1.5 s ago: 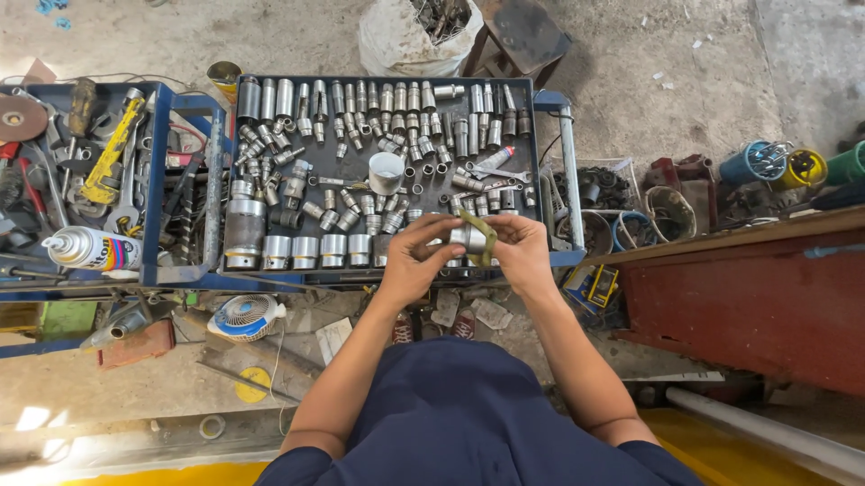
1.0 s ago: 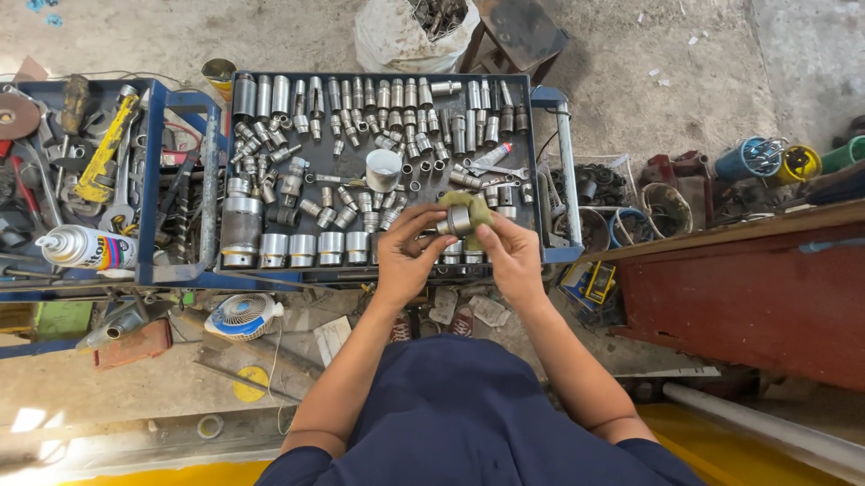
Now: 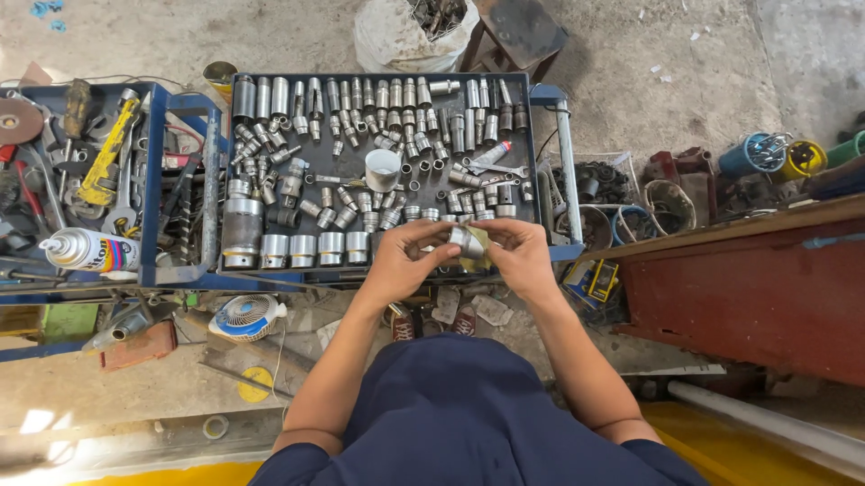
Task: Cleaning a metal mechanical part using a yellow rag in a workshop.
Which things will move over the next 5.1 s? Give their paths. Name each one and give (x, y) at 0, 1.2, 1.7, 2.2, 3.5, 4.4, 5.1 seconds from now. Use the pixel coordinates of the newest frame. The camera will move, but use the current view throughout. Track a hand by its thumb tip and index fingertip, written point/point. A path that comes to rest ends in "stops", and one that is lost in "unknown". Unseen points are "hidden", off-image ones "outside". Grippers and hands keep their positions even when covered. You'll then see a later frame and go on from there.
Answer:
yellow-green rag: (476, 251) (479, 212) (416, 237) (457, 229) (447, 231) (435, 259) (527, 209)
large chrome socket: (466, 242) (417, 220) (421, 235) (425, 251) (431, 240) (426, 228) (512, 201)
left hand: (454, 250)/(459, 227) (398, 209)/(422, 199) (411, 226)/(424, 210) (406, 218)/(423, 215) (420, 214)/(438, 204) (414, 206)/(427, 211) (526, 188)/(510, 190)
right hand: (482, 239)/(476, 224) (484, 223)/(483, 205) (436, 256)/(425, 218) (470, 241)/(468, 228) (466, 248)/(452, 238) (454, 264)/(440, 258) (524, 222)/(536, 190)

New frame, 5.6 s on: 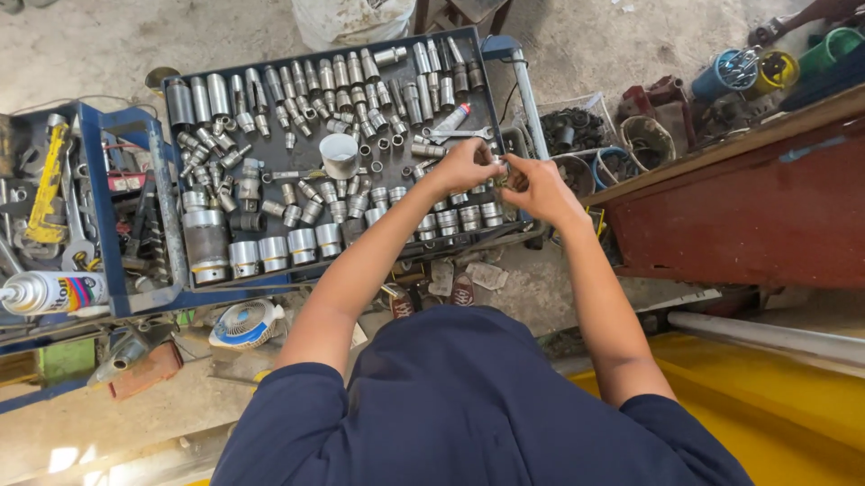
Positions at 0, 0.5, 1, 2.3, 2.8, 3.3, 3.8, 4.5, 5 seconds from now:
yellow-green rag: (515, 180) (508, 183) (518, 181) (410, 169) (422, 162) (418, 158) (417, 160) (397, 158) (406, 155)
large chrome socket: hidden hidden hidden (414, 178) (415, 169) (402, 163) (407, 159) (387, 165) (393, 176)
left hand: (505, 172)/(488, 165) (481, 197)/(476, 164) (476, 193)/(475, 159) (421, 182)/(421, 156) (425, 181)/(409, 145) (418, 179)/(393, 141) (400, 168)/(412, 136) (370, 171)/(385, 145) (366, 174)/(395, 154)
right hand: (505, 192)/(503, 157) (505, 193)/(499, 161) (513, 195)/(509, 159) (428, 167)/(422, 154) (432, 155)/(427, 143) (434, 163)/(430, 149) (427, 179)/(429, 163) (402, 171)/(400, 156) (417, 167)/(414, 153)

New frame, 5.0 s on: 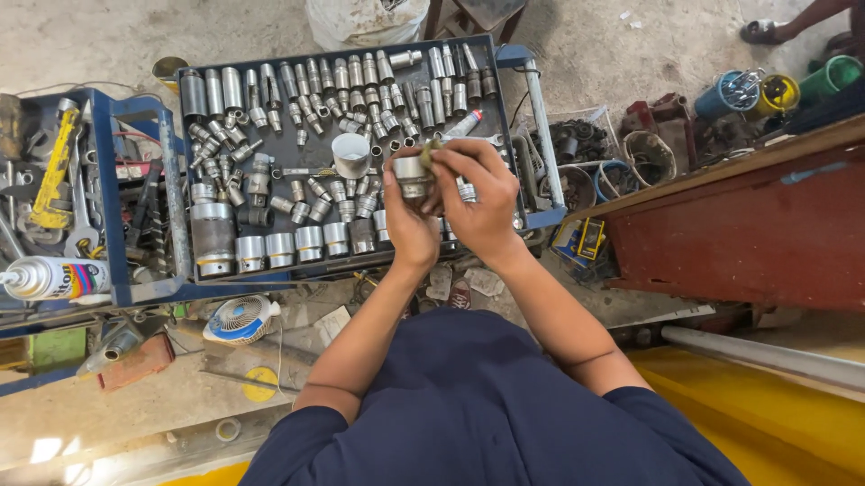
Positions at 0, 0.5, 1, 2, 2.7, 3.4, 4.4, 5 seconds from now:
yellow-green rag: (428, 155) (437, 160) (428, 181) (453, 203) (508, 231) (733, 395) (815, 474) (807, 471)
large chrome socket: (411, 175) (420, 173) (421, 181) (434, 205) (496, 220) (690, 370) (763, 434) (746, 443)
left hand: (385, 173)/(414, 154) (398, 166)/(435, 164) (399, 176)/(431, 185) (410, 194)/(446, 217) (479, 202)/(511, 221) (693, 342)/(680, 389) (774, 411)/(758, 452) (773, 420)/(754, 457)
right hand: (438, 168)/(437, 154) (435, 187)/(438, 177) (433, 196)/(432, 183) (455, 215)/(456, 205) (514, 239)/(519, 232) (717, 406)/(734, 404) (777, 477)/(798, 480) outside

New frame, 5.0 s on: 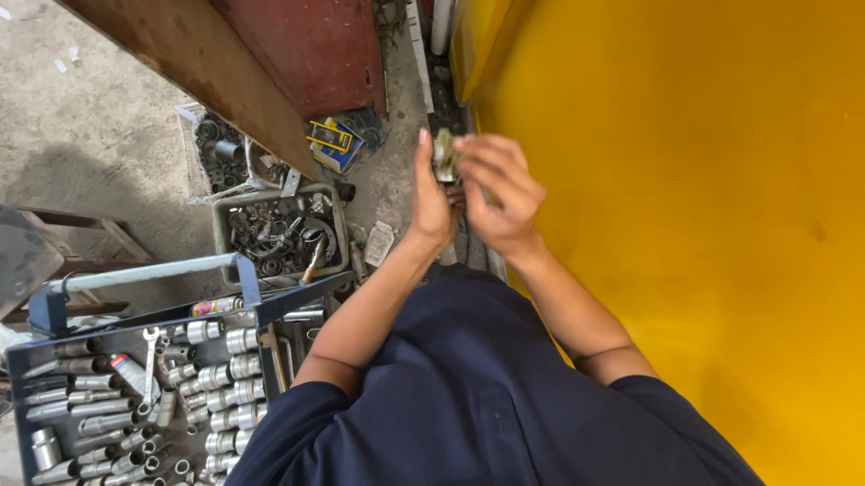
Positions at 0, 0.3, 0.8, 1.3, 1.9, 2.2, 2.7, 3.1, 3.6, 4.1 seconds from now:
yellow-green rag: (445, 149) (439, 155) (437, 131) (413, 151) (387, 159) (385, 185) (387, 171) (427, 146) (393, 157) (355, 165)
large chrome socket: (443, 162) (437, 146) (421, 135) (402, 149) (391, 156) (383, 152) (382, 161) (418, 148) (392, 159) (369, 174)
left hand: (417, 136)/(457, 155) (412, 131)/(455, 150) (395, 125)/(437, 125) (377, 118)/(423, 122) (362, 132)/(395, 141) (334, 121)/(376, 132) (333, 137)/(391, 143) (387, 133)/(426, 128) (374, 147)/(396, 138) (361, 176)/(366, 155)
right hand: (465, 168)/(460, 160) (454, 169)/(450, 163) (450, 156)/(447, 144) (427, 168)/(422, 160) (402, 181)/(394, 171) (395, 194)/(391, 188) (397, 198)/(395, 171) (413, 170)/(424, 137) (410, 178)/(407, 163) (375, 181)/(362, 165)

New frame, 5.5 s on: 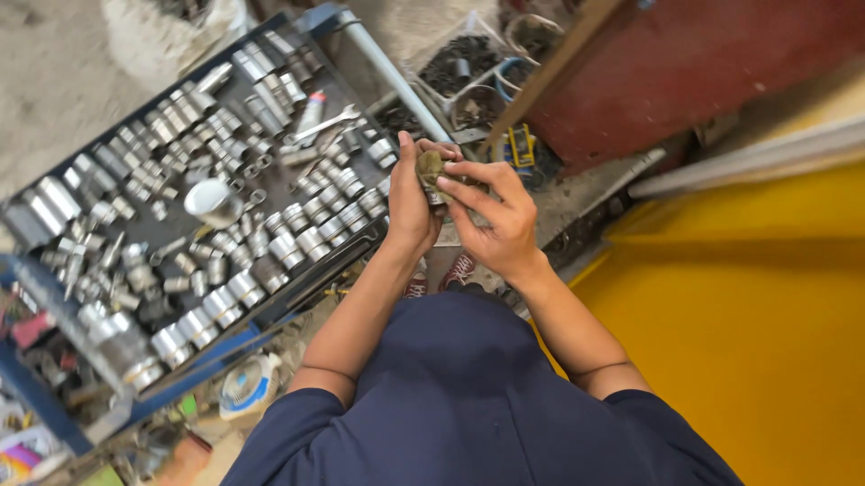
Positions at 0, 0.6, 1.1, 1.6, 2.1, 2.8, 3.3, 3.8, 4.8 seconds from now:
yellow-green rag: (431, 166) (283, 227) (234, 273) (215, 261) (237, 246) (255, 217) (294, 185) (273, 202) (262, 201)
large chrome socket: (434, 186) (309, 228) (272, 263) (257, 262) (244, 246) (271, 228) (294, 206) (284, 215) (270, 221)
left hand: (397, 135)/(439, 156) (254, 206)/(290, 206) (208, 258)/(245, 247) (213, 264)/(254, 238) (211, 256)/(237, 225) (235, 226)/(263, 210) (272, 201)/(298, 190) (280, 210)/(280, 202) (290, 228)/(245, 197)
right hand: (452, 198)/(442, 180) (314, 236)/(294, 229) (264, 277)/(242, 273) (251, 264)/(228, 261) (265, 247)/(245, 247) (280, 227)/(270, 221) (317, 203)/(309, 192) (304, 201)/(284, 195) (279, 198)/(273, 187)

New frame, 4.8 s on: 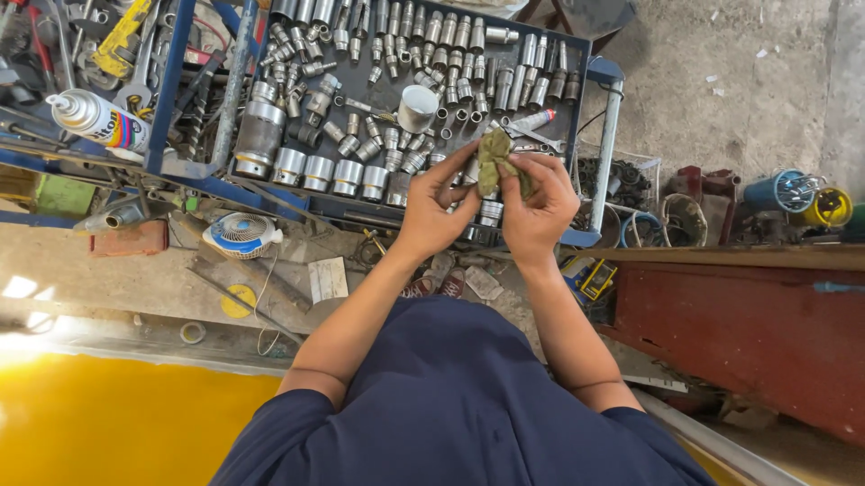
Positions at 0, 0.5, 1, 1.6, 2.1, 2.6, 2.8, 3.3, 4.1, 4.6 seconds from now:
yellow-green rag: (495, 158) (516, 146) (507, 147) (501, 153) (499, 146) (507, 135) (480, 152) (477, 134) (465, 140) (485, 146)
large chrome socket: (476, 173) (492, 171) (483, 166) (479, 166) (472, 159) (482, 154) (463, 160) (455, 152) (472, 173) (467, 147)
left hand: (481, 190)/(481, 142) (497, 196)/(486, 147) (488, 188)/(475, 142) (480, 187)/(473, 145) (472, 180)/(467, 140) (471, 173)/(471, 145) (445, 160)/(468, 141) (428, 146)/(469, 152) (454, 128)/(475, 183) (452, 118)/(484, 140)
right hand: (506, 167)/(514, 157) (526, 162)/(533, 150) (510, 172)/(516, 156) (506, 169)/(512, 157) (501, 170)/(507, 157) (507, 157)/(510, 144) (491, 166)/(498, 154) (481, 158)/(484, 146) (491, 152)/(486, 139) (495, 159)/(499, 138)

